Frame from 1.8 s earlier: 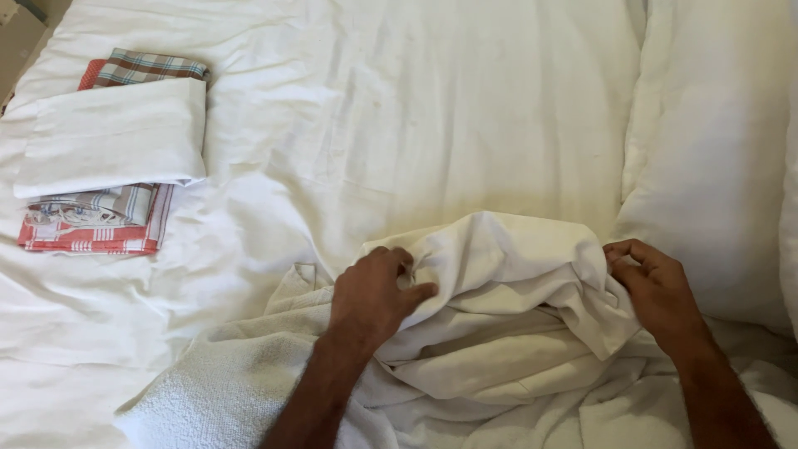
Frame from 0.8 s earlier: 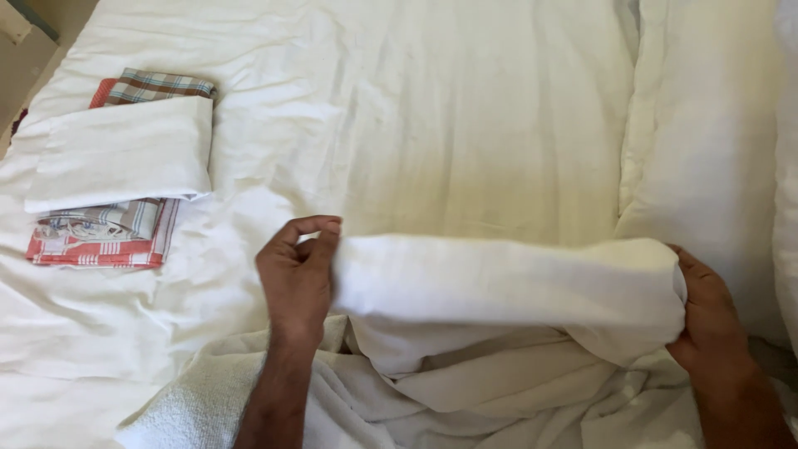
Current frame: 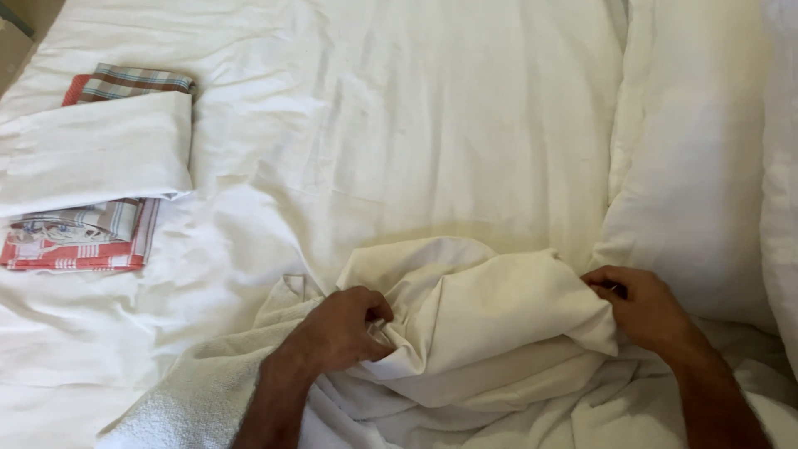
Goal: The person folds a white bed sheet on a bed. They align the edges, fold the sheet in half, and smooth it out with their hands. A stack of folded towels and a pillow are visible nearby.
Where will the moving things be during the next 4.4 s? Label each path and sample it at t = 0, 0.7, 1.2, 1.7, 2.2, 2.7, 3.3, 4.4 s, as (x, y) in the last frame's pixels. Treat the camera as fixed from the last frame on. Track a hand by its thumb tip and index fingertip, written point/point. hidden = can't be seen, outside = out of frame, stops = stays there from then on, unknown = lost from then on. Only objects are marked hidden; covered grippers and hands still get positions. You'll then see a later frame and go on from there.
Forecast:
white cloth sheet (pillowcase-like): (480, 318) (481, 310) (485, 303) (490, 316) (491, 315) (483, 315) (470, 311) (469, 300)
left hand: (385, 350)/(386, 319) (345, 266)/(341, 259) (319, 232)/(321, 245) (385, 270)/(381, 260) (394, 297)/(401, 274) (394, 286)/(389, 278) (345, 241)/(344, 234) (300, 223)/(292, 211)
right hand: (594, 288)/(585, 280) (609, 253)/(607, 252) (661, 241)/(655, 238) (587, 277)/(582, 262) (588, 271)/(584, 246) (576, 278)/(569, 269) (587, 275)/(584, 265) (644, 244)/(638, 247)

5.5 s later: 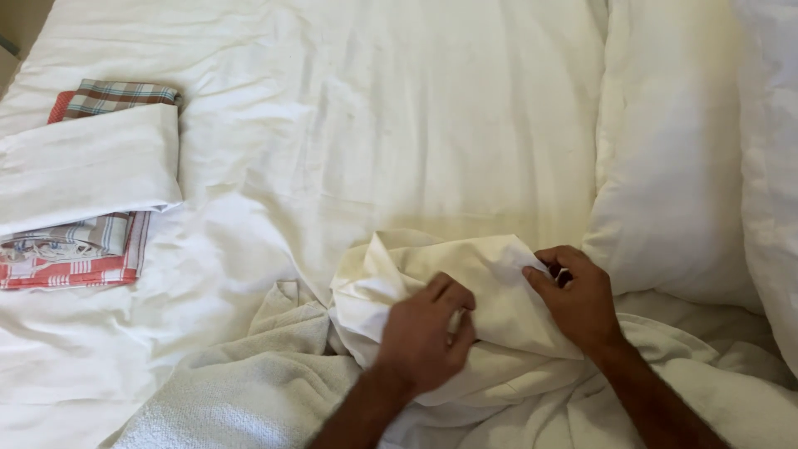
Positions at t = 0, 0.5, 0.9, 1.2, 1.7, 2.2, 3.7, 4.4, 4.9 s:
left hand: (466, 321)/(467, 308) (470, 290)/(463, 310) (482, 306)/(482, 322) (472, 293)/(472, 297) (472, 293)/(485, 310) (476, 301)/(476, 313) (393, 248)/(402, 244) (302, 232)/(295, 214) (343, 284)/(336, 281)
right hand: (528, 275)/(534, 265) (487, 314)/(489, 295) (506, 286)/(501, 292) (504, 290)/(503, 295) (496, 294)/(500, 287) (493, 318)/(493, 307) (580, 252)/(568, 262) (688, 230)/(674, 237) (594, 282)/(597, 279)

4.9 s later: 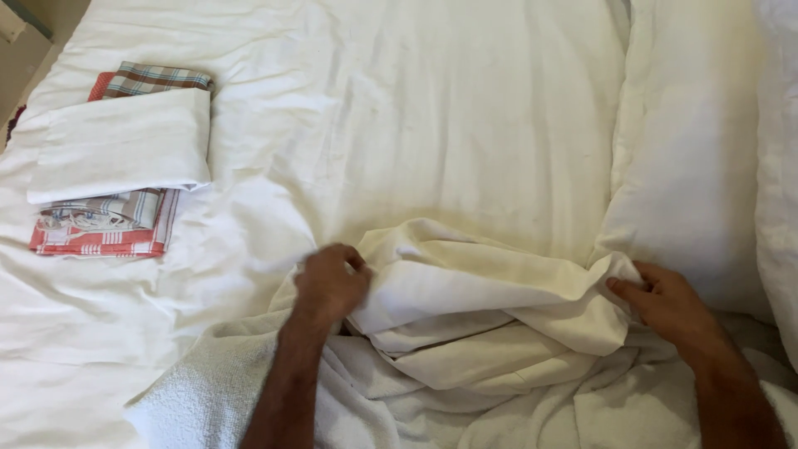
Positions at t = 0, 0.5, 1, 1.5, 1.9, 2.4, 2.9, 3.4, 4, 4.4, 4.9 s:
white cloth sheet (pillowcase-like): (486, 306) (508, 337) outside (451, 139) (450, 177) (467, 249) (458, 262) (478, 320) (477, 308) (479, 312) (482, 318)
left hand: (366, 267)/(360, 264) (396, 292)/(396, 295) outside (290, 208)/(300, 213) (327, 239)/(300, 237) (324, 300)/(349, 325) (346, 238)/(321, 215) (358, 330)/(326, 340) (408, 239)/(385, 206) (386, 226)/(375, 226) (320, 254)/(308, 257)
right hand: (610, 281)/(614, 279) (594, 297)/(591, 295) outside (637, 231)/(628, 211) (602, 253)/(588, 256) (628, 326)/(635, 342) (557, 264)/(573, 236) (644, 347)/(636, 345) (546, 273)/(571, 301) (558, 267)/(572, 285) (624, 256)/(630, 249)

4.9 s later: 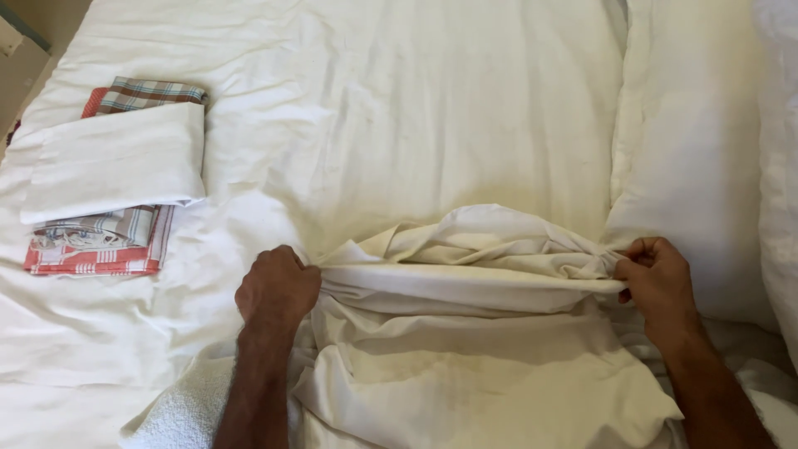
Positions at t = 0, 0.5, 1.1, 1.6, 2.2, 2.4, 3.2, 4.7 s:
left hand: (311, 273)/(298, 275) (365, 256)/(355, 245) (331, 233)/(320, 222) (279, 216)/(266, 212) (325, 231)/(316, 219) (276, 223)/(272, 206) (280, 217)/(290, 201) (317, 218)/(330, 223)
right hand: (618, 266)/(625, 260) (585, 272)/(587, 271) (573, 295)/(569, 271) (627, 254)/(612, 242) (580, 266)/(588, 272) (613, 255)/(620, 251) (645, 254)/(644, 243) (652, 242)/(631, 253)

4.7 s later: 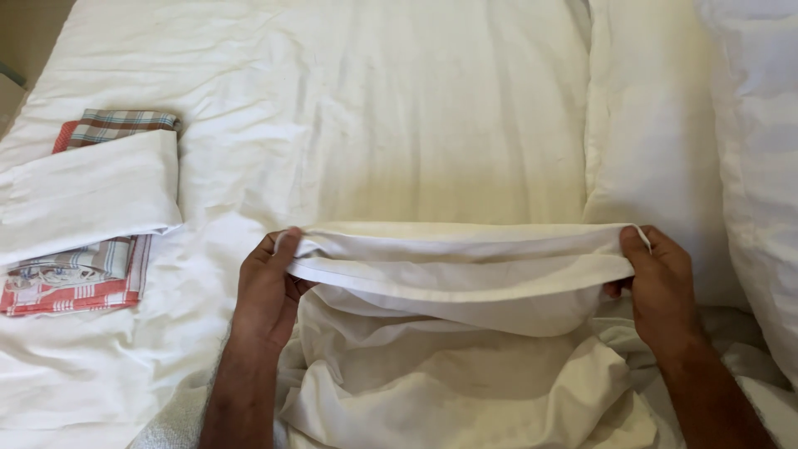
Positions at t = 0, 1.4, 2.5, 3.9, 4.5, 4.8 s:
white cloth sheet (pillowcase-like): (455, 343) (462, 356) (465, 351) (407, 133) (417, 192) (419, 202)
left hand: (290, 232)/(305, 235) (301, 298)/(288, 261) (361, 376)/(328, 315) (269, 279)/(267, 234) (260, 315)/(254, 306) (285, 309)/(255, 311)
right hand: (624, 230)/(606, 243) (621, 286)/(608, 286) (620, 285)/(624, 266) (596, 204)/(582, 186) (581, 256)/(568, 252) (561, 292)/(552, 290)

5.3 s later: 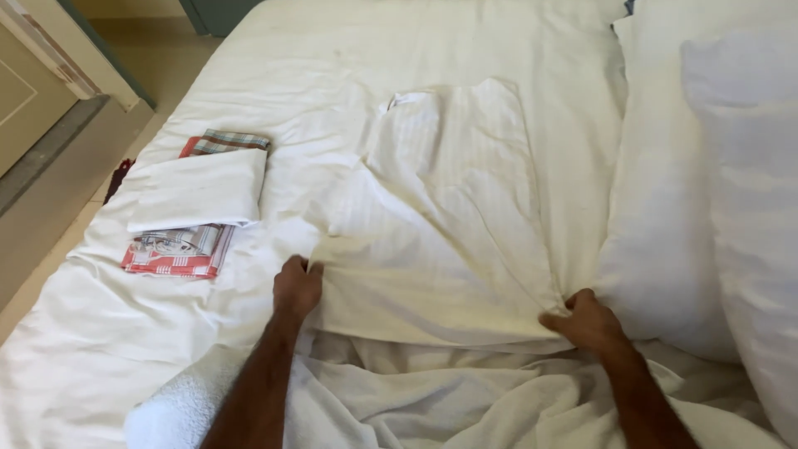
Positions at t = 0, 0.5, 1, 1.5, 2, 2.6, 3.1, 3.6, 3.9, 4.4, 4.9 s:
white cloth sheet (pillowcase-like): (443, 224) (458, 234) (453, 241) (456, 271) (456, 285) (459, 305) (458, 315) (461, 313) (450, 314) (459, 313) (465, 310)
left hand: (323, 266)/(310, 270) (348, 313)/(325, 297) (345, 264)/(329, 261) (353, 281)/(327, 287) (336, 293)/(317, 299) (360, 280)/(348, 289) (333, 321)/(322, 318) (352, 297)/(330, 298) (340, 348)/(334, 327) (389, 305)/(374, 283) (367, 281)/(350, 276)
right hand: (545, 313)/(576, 304) (575, 332)/(594, 334) (577, 307)/(587, 321) (565, 321)/(589, 339) (589, 331)/(601, 345) (544, 304)/(577, 293) (589, 344)/(608, 338) (486, 319)/(498, 279) (493, 334)/(513, 290) (449, 338)/(449, 308) (427, 367)/(419, 350)

